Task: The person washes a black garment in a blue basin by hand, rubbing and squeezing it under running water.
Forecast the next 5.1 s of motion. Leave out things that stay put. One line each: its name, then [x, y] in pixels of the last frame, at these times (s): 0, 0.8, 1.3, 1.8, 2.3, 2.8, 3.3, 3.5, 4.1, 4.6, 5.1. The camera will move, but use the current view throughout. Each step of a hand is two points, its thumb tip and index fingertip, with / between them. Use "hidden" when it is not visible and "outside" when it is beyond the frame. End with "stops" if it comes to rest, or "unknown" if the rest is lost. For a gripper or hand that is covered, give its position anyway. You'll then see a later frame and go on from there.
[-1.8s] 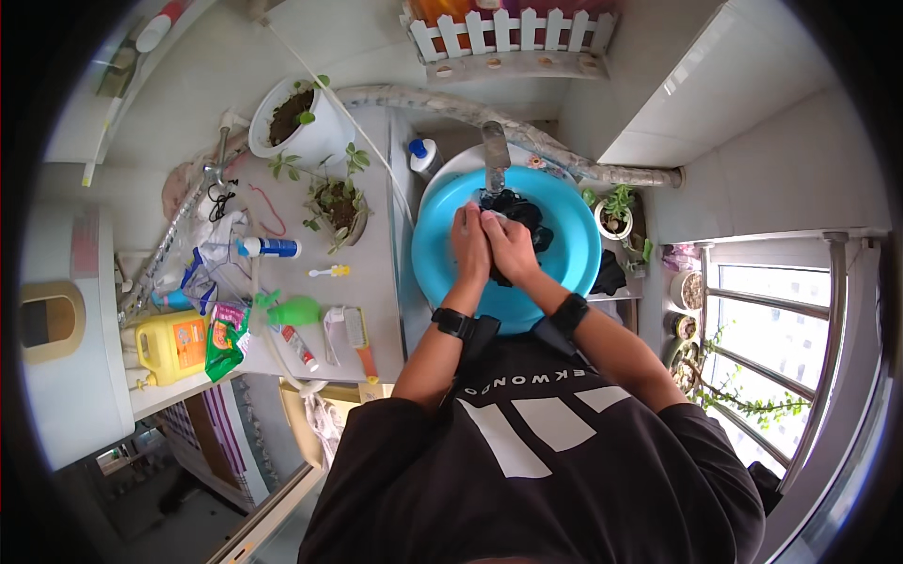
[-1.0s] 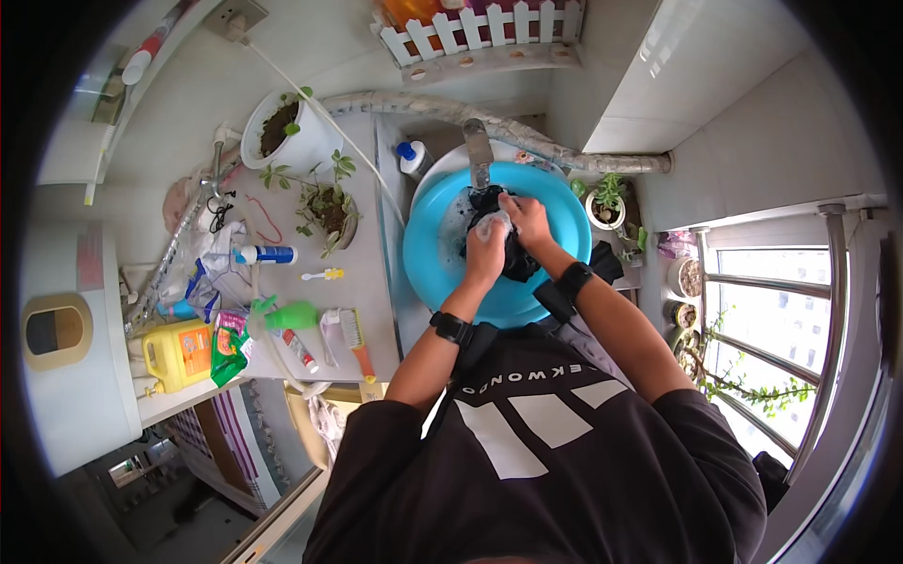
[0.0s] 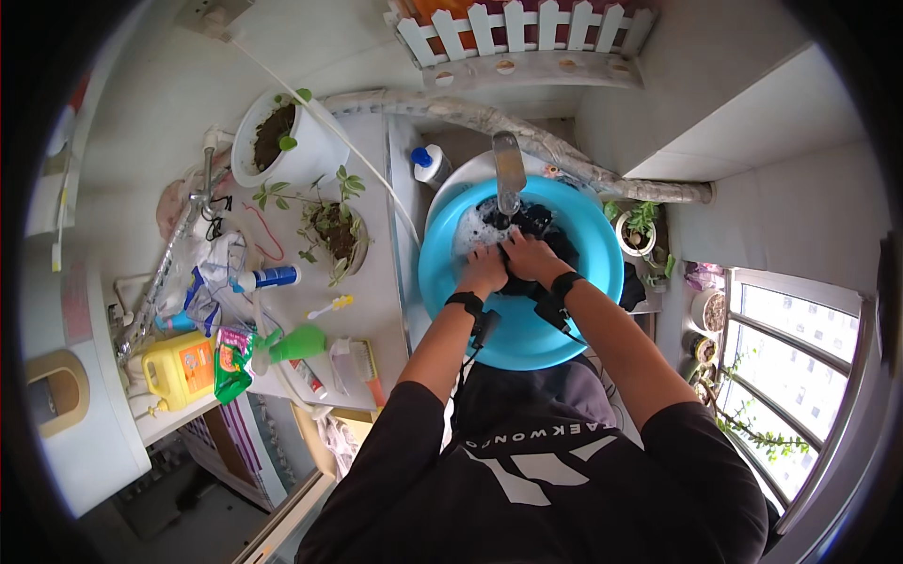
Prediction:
black garment: [525, 247] [522, 247] [522, 258] [537, 239] [515, 259] [534, 255] [527, 255] [524, 261] [501, 250] [508, 264] [483, 255]
left hand: [499, 266]/[495, 247] [474, 221]/[499, 227] [494, 231]/[510, 225] [491, 230]/[506, 232] [477, 225]/[483, 219] [509, 223]/[514, 222] [472, 216]/[486, 217] [494, 225]/[500, 230] [459, 213]/[471, 213] [470, 214]/[484, 216] [443, 239]/[464, 227]
right hand: [512, 262]/[508, 242] [507, 222]/[509, 238] [517, 231]/[517, 219] [500, 234]/[504, 244] [513, 241]/[509, 236] [521, 215]/[520, 217] [492, 233]/[491, 227] [499, 221]/[505, 227] [538, 220]/[527, 213] [507, 248]/[503, 236] [510, 235]/[502, 221]

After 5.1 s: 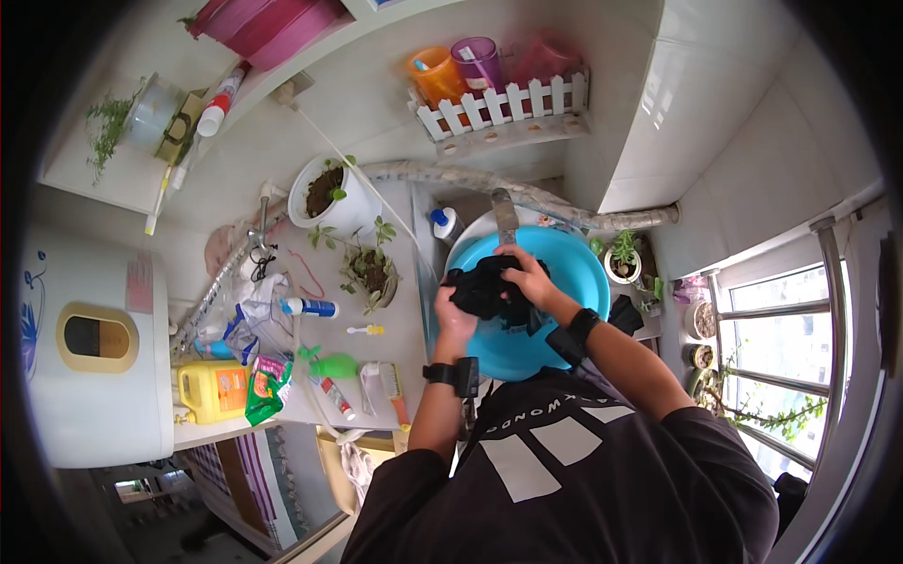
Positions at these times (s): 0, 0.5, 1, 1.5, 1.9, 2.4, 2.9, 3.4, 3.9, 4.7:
black garment: [491, 289] [524, 295] [513, 295] [519, 293] [505, 285] [527, 283] [517, 296] [525, 282] [510, 296] [526, 301]
left hand: [458, 278]/[475, 268] [496, 269]/[499, 263] [504, 289]/[506, 281] [504, 292]/[508, 284] [485, 259]/[494, 246] [503, 260]/[506, 253] [496, 273]/[495, 277] [507, 315]/[497, 299] [489, 274]/[506, 277] [516, 278]/[525, 280]
right hand: [511, 270]/[504, 260] [523, 254]/[527, 259] [528, 292]/[531, 283] [532, 259]/[540, 251] [523, 314]/[522, 294] [539, 249]/[540, 246] [515, 251]/[519, 258] [546, 250]/[537, 220] [496, 271]/[509, 281] [531, 271]/[530, 279]

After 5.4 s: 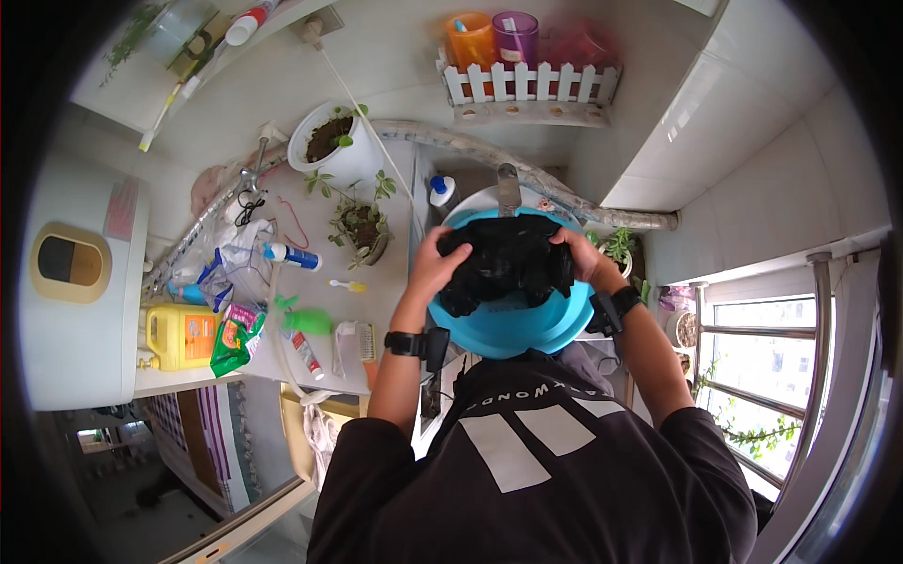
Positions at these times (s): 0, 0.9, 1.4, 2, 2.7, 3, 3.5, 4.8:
black garment: [505, 259] [510, 274] [506, 284] [509, 279] [507, 281] [498, 285] [509, 269] [492, 271]
left hand: [471, 250]/[457, 236] [464, 289]/[452, 256] [259, 365]/[258, 366] [253, 333]/[252, 331] [247, 336]/[246, 333] [225, 380]/[226, 383] [495, 260]/[494, 261] [464, 243]/[476, 245]
right hand: [553, 236]/[534, 239] [557, 267]/[537, 240] [558, 282]/[540, 259] [559, 294]/[546, 269] [557, 293]/[546, 270] [547, 293]/[531, 268] [536, 277]/[510, 246] [495, 247]/[496, 249]

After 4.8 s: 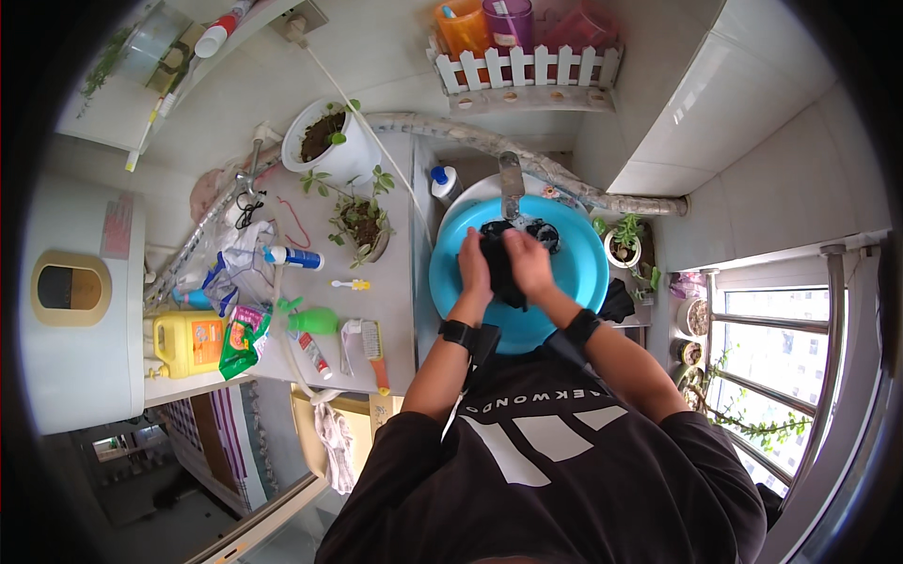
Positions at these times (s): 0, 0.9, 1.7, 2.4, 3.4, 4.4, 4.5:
black garment: [502, 261] [525, 252] [540, 254] [513, 256] [515, 269] [529, 274] [528, 275]
left hand: [473, 232]/[485, 234] [492, 232]/[495, 222] [522, 297]/[510, 254] [500, 247]/[507, 219] [497, 236]/[496, 226] [512, 244]/[515, 251] [510, 246]/[510, 252]
right hand: [505, 236]/[506, 239] [555, 228]/[548, 218] [559, 216]/[549, 217] [558, 263]/[553, 247] [522, 265]/[519, 257] [528, 240]/[540, 241] [532, 241]/[543, 240]

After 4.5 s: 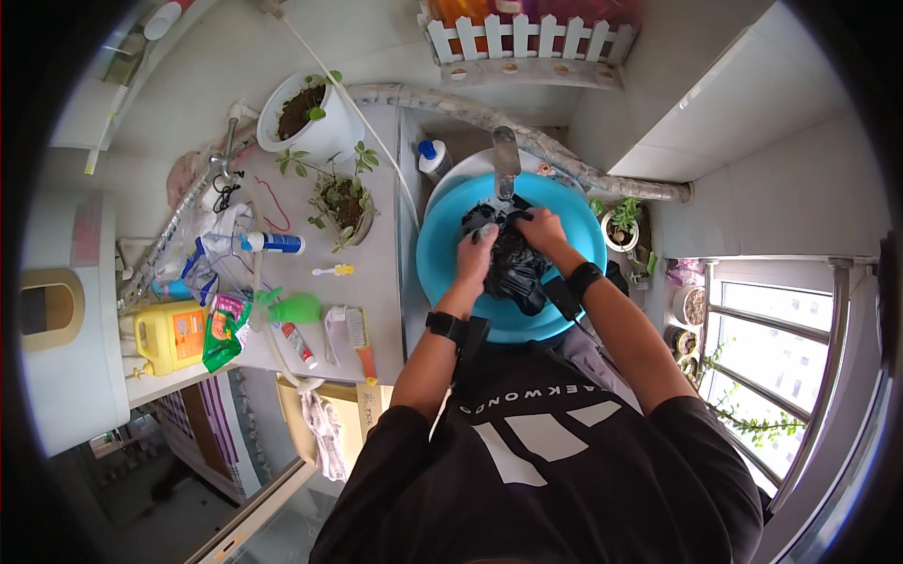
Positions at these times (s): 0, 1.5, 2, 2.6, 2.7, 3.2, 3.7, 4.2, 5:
black garment: [512, 258] [507, 260] [502, 250] [492, 244] [512, 247] [512, 269] [508, 258] [502, 250] [510, 260]
left hand: [493, 228]/[493, 234] [487, 225]/[497, 234] [495, 262]/[491, 226] [481, 215]/[484, 229] [474, 208]/[486, 226] [494, 229]/[503, 234] [511, 262]/[489, 218] [486, 223]/[487, 234] [500, 243]/[492, 237]
right hand: [516, 222]/[528, 220] [497, 228]/[504, 238] [510, 269]/[513, 228] [513, 226]/[510, 213] [512, 230]/[508, 220] [504, 224]/[511, 231] [512, 269]/[505, 236] [503, 224]/[500, 210] [510, 226]/[520, 224]

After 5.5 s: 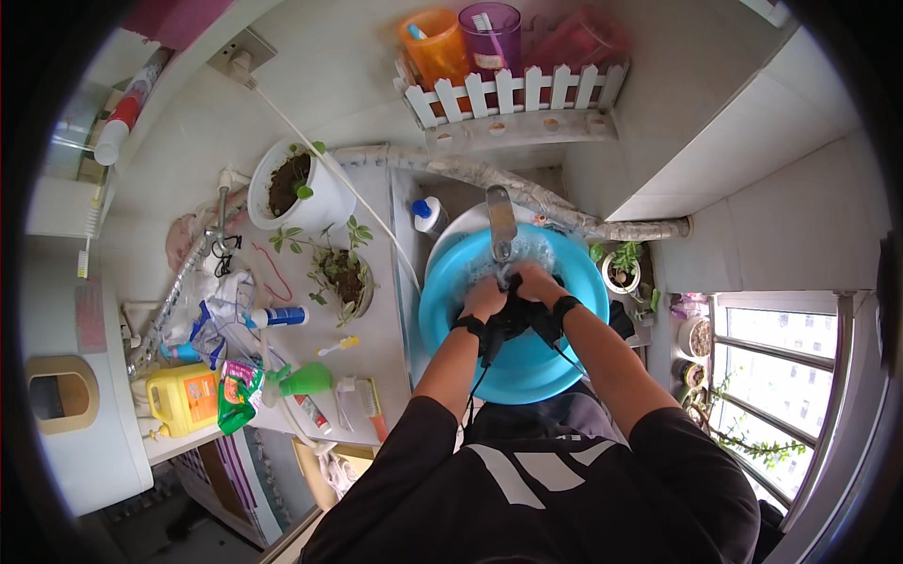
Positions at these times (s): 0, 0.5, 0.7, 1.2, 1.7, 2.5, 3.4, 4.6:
black garment: [515, 309] [504, 320] [508, 328] [508, 304] [510, 313] [496, 313] [504, 306] [505, 316]
left hand: [505, 298]/[492, 281] [479, 268]/[498, 278] [482, 281]/[494, 288] [515, 321]/[492, 277] [493, 308]/[490, 310] [471, 267]/[484, 277] [489, 324]/[473, 289] [469, 271]/[484, 274]
right hand: [518, 292]/[507, 274] [489, 280]/[496, 279] [493, 278]/[501, 281] [514, 301]/[517, 272] [519, 296]/[521, 292] [497, 280]/[495, 277] [534, 298]/[517, 264] [493, 274]/[497, 287]

